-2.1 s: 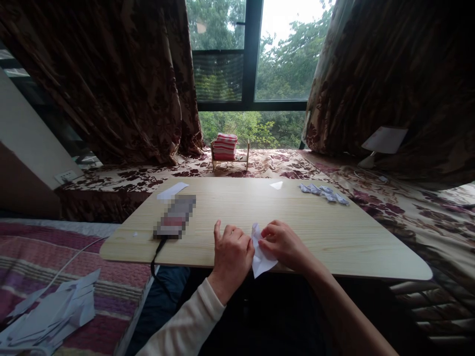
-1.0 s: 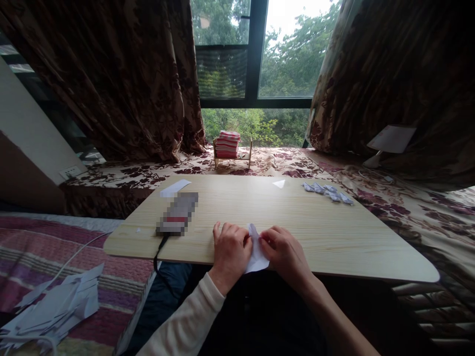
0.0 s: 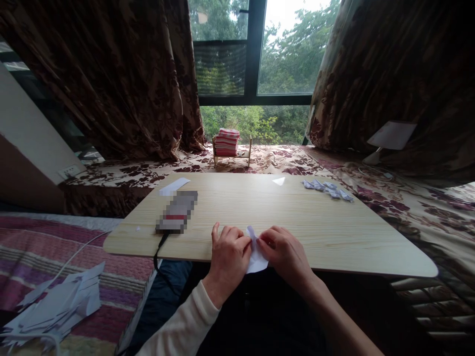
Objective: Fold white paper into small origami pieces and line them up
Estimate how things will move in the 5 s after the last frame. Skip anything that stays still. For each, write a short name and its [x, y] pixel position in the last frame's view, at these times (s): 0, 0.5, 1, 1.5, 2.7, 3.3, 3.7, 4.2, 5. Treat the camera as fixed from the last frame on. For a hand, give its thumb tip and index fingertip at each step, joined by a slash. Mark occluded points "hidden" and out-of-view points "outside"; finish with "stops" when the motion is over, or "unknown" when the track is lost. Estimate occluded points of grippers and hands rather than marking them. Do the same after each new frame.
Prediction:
right hand: [260, 240]/[260, 246] [260, 244]/[254, 245] [270, 246]/[253, 243] [275, 249]/[254, 251] [277, 249]/[254, 243] [276, 247]/[254, 244] [274, 248]/[257, 249] [258, 241]/[258, 249] [250, 228]/[261, 240]

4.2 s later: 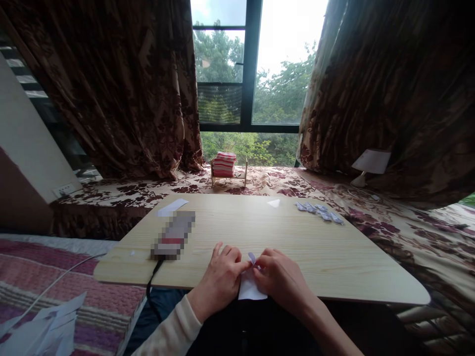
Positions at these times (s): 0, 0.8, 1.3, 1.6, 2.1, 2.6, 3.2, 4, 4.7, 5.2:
partly folded white paper: [251, 282] [253, 282] [256, 280] [255, 280] [255, 279] [258, 276] stops
left hand: [244, 269]/[254, 269] [243, 272]/[256, 267] [242, 272]/[255, 264] [233, 278]/[249, 271] [243, 271]/[250, 271] [252, 259]/[250, 264] stops
right hand: [256, 266]/[256, 275] [248, 252]/[259, 266] [250, 256]/[252, 249] [250, 259]/[251, 251] [249, 258]/[251, 251] [254, 246]/[260, 267] [278, 277]/[261, 263] [277, 270]/[257, 258] [272, 258]/[252, 252] [267, 253]/[254, 258]

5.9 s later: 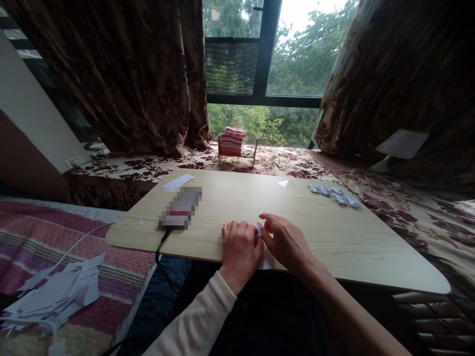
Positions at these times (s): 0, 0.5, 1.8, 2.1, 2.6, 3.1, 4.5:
right hand: [265, 228]/[259, 218] [262, 228]/[260, 230] [266, 237]/[258, 241] [270, 239]/[257, 239] [274, 238]/[257, 237] [273, 239]/[256, 235] [268, 240]/[256, 235]

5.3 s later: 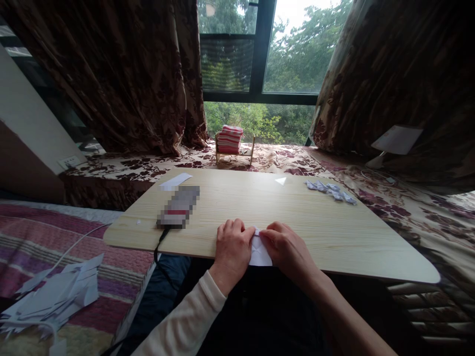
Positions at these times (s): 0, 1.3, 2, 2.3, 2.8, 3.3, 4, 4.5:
partly folded white paper: [259, 251] [253, 272] [282, 283] [282, 289] [287, 291] [285, 295] [275, 274] [287, 286]
left hand: [252, 233]/[255, 234] [243, 250]/[247, 255] [261, 257]/[269, 266] [259, 258]/[266, 271] [260, 261]/[270, 275] [258, 266]/[267, 280] [270, 262]/[279, 266] [269, 266]/[280, 281]
right hand: [264, 236]/[259, 239] [256, 250]/[256, 255] [275, 248]/[272, 255] [275, 253]/[274, 254] [277, 252]/[279, 260] [277, 256]/[284, 265] [288, 254]/[289, 262] [284, 255]/[289, 264]

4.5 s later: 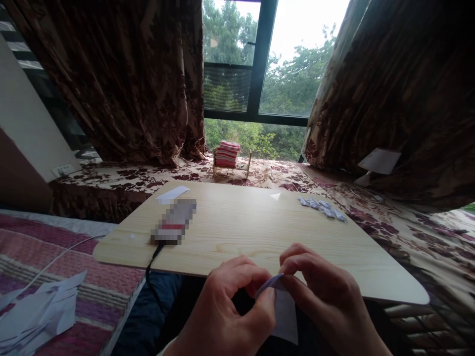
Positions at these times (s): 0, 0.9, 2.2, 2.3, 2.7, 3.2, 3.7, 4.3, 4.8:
partly folded white paper: [283, 307] [288, 301] [287, 303] [284, 296] [278, 291] [286, 304] [276, 285] [274, 304] [267, 304]
left hand: [265, 285]/[276, 302] [274, 281]/[287, 283] [274, 270]/[285, 284] [273, 269]/[282, 280] [267, 260]/[276, 275] [274, 283]/[284, 285] [261, 270]/[272, 281] [270, 272]/[278, 281] [256, 263]/[261, 276]
right hand: [279, 274]/[284, 284] [289, 285]/[292, 280] [289, 276]/[296, 289] [288, 275]/[294, 285] [276, 269]/[275, 267] [286, 268]/[286, 279] [279, 263]/[275, 264] [277, 270]/[275, 276] [267, 262]/[268, 270]

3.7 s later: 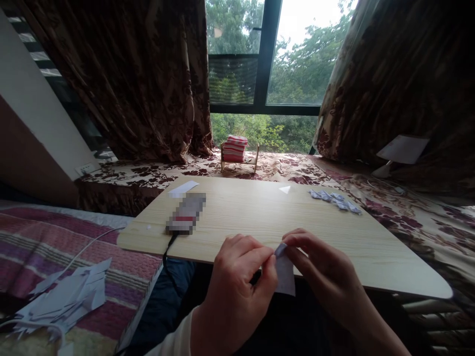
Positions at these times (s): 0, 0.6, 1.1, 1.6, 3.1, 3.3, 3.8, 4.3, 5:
partly folded white paper: [284, 271] [282, 288] [275, 287] [272, 267] [267, 264] [273, 255] [280, 267] [278, 270] [271, 275]
left hand: [269, 257]/[280, 267] [278, 259]/[286, 267] [264, 251]/[270, 263] [252, 252]/[258, 253] [263, 232]/[263, 252] [264, 237]/[268, 247] [278, 251]/[284, 259] [266, 252]/[274, 266] [263, 244]/[270, 250]
right hand: [287, 251]/[283, 252] [285, 258]/[283, 263] [275, 250]/[276, 257] [288, 237]/[287, 246] [280, 229]/[279, 242] [292, 227]/[289, 236] [300, 242]/[296, 247] [294, 250]/[287, 258] [285, 246]/[281, 252]

